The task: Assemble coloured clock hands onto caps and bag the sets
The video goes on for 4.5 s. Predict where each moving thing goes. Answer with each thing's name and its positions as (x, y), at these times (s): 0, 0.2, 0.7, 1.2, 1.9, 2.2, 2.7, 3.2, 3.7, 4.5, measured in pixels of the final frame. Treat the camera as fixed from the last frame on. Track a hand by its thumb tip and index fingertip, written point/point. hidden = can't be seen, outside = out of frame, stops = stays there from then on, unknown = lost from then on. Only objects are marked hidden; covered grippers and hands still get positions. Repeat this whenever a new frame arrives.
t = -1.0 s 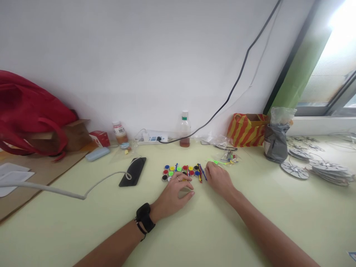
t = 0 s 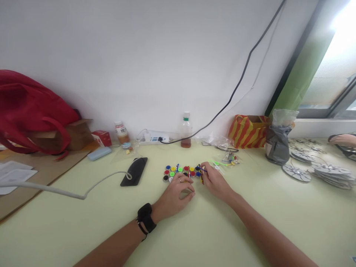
blue clock hand: (204, 171) (204, 172) (203, 176) (197, 181) (196, 171) (197, 179) (195, 178) (190, 180) (189, 180) (186, 180)
blue round cap: (198, 174) (198, 174) (198, 175) (190, 180) (189, 181) (188, 181) (185, 181) (184, 180) (188, 180) (187, 178)
left hand: (193, 194)/(195, 195) (192, 193)/(195, 195) (192, 192)/(196, 187) (192, 187)/(195, 177) (191, 185)/(193, 180) (191, 185)/(194, 180) (192, 184)/(195, 182) (191, 183)/(194, 180) (192, 184)/(193, 179) (190, 182)/(190, 176)
right hand: (204, 173)/(200, 170) (201, 177)/(197, 176) (201, 177)/(199, 178) (193, 182)/(192, 183) (195, 172)/(193, 175) (195, 172)/(197, 174) (193, 179)/(198, 178) (194, 175)/(194, 178) (193, 178)/(193, 179) (195, 178)/(195, 179)

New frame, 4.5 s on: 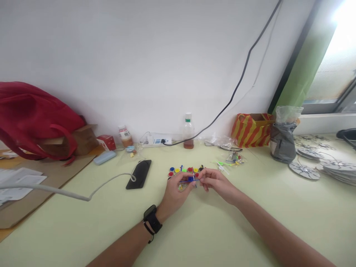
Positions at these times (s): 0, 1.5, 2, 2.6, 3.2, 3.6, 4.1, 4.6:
blue clock hand: (191, 181) (190, 184) (190, 185) (197, 184) (197, 183) (198, 184) (208, 165) (215, 169)
blue round cap: (191, 179) (191, 183) (191, 184) (195, 179) (195, 178) (196, 180) (209, 169) (218, 172)
left hand: (194, 183)/(194, 177) (195, 186)/(194, 184) (196, 186)/(194, 184) (196, 184)/(195, 180) (195, 182)/(194, 179) (196, 183)/(195, 181) (196, 191)/(200, 179) (195, 190)/(200, 183)
right hand: (199, 179)/(199, 180) (197, 182)/(196, 181) (197, 182)/(197, 182) (198, 176)/(196, 170) (196, 177)/(198, 183) (196, 179)/(196, 180) (207, 168)/(207, 167) (214, 171)/(211, 170)

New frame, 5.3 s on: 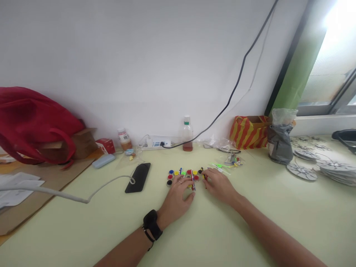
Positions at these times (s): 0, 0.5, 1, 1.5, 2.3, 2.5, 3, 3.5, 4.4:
red clock hand: (206, 177) (206, 183) (207, 183) (207, 183) (209, 181) (203, 174) (195, 182) (192, 185) (188, 185)
red round cap: (196, 178) (196, 178) (197, 186) (199, 194) (194, 188) (192, 187) (193, 185) (189, 186) (188, 185)
left hand: (192, 194)/(197, 185) (202, 208)/(204, 185) (199, 200)/(205, 189) (199, 197)/(205, 195) (197, 189)/(196, 188) stops
right hand: (206, 180)/(202, 177) (209, 179)/(207, 181) (210, 179)/(208, 180) (210, 178)/(209, 181) (206, 177)/(203, 174) (202, 174)/(200, 173) (198, 184)/(194, 180) (196, 186)/(196, 184) (194, 186)/(193, 184)

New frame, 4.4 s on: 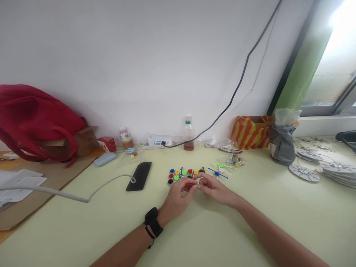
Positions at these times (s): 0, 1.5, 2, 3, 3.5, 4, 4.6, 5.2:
red clock hand: (190, 185) (194, 188) (192, 188) (192, 188) (192, 188) (193, 189) (197, 189) (197, 185)
red round cap: (189, 185) (194, 189) (193, 188) (193, 188) (194, 188) (194, 188) (197, 184) (195, 181)
left hand: (197, 187)/(199, 186) (198, 189)/(200, 188) (198, 190)/(200, 188) (198, 190)/(201, 188) (198, 190)/(200, 188) (198, 190)/(201, 188) (198, 187)/(198, 185) (196, 183)/(194, 181)
right hand: (195, 185)/(194, 184) (197, 183)/(195, 185) (197, 184)/(196, 185) (197, 185)/(196, 186) (197, 184)/(196, 185) (196, 185)/(195, 183) (198, 181)/(198, 173) (198, 177)/(205, 190)

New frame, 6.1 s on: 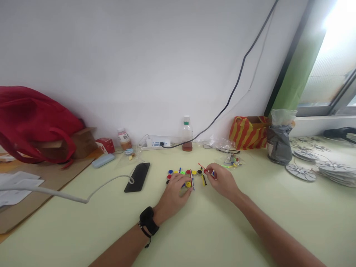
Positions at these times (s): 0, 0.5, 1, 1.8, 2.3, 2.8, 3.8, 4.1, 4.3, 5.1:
red clock hand: (206, 170) (213, 172) (218, 173) hidden hidden (219, 175) stops
red round cap: (211, 171) (215, 173) (219, 174) hidden hidden hidden (217, 174) stops
black clock hand: (204, 178) (204, 178) (204, 178) (207, 181) (208, 172) (206, 174) (198, 182) (201, 171) (201, 182) (187, 181)
black round cap: (199, 172) (199, 172) (199, 172) (199, 172) (199, 172) (200, 171) (194, 184) (190, 183) stops
left hand: (191, 188)/(195, 183) (192, 193)/(197, 187) (193, 193)/(197, 190) (192, 194)/(197, 192) (192, 193)/(196, 192) (193, 194)/(196, 193) (194, 188)/(196, 180) stops
right hand: (207, 173)/(207, 174) (217, 178)/(216, 177) (219, 174)/(216, 173) (210, 178)/(209, 181) (215, 178)/(207, 173) (201, 181)/(200, 173) (197, 178)/(197, 186) (201, 171)/(197, 179) (201, 172)/(198, 177) (195, 184)/(193, 185)

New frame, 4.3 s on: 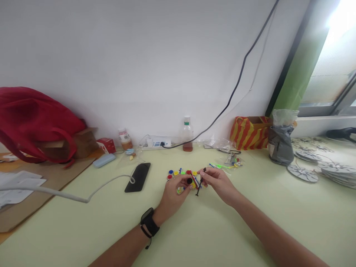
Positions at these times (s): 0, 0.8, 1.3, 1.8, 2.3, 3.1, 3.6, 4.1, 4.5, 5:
black clock hand: (201, 182) (187, 182) (189, 184) (188, 184) stops
left hand: (193, 186)/(194, 178) (194, 186)/(194, 180) (194, 187)/(196, 182) (194, 187)/(196, 183) (194, 188)/(196, 184) stops
right hand: (201, 173)/(198, 178) (195, 185)/(193, 186) (195, 183)/(196, 186) (195, 184)/(196, 186) (194, 184)/(197, 187) stops

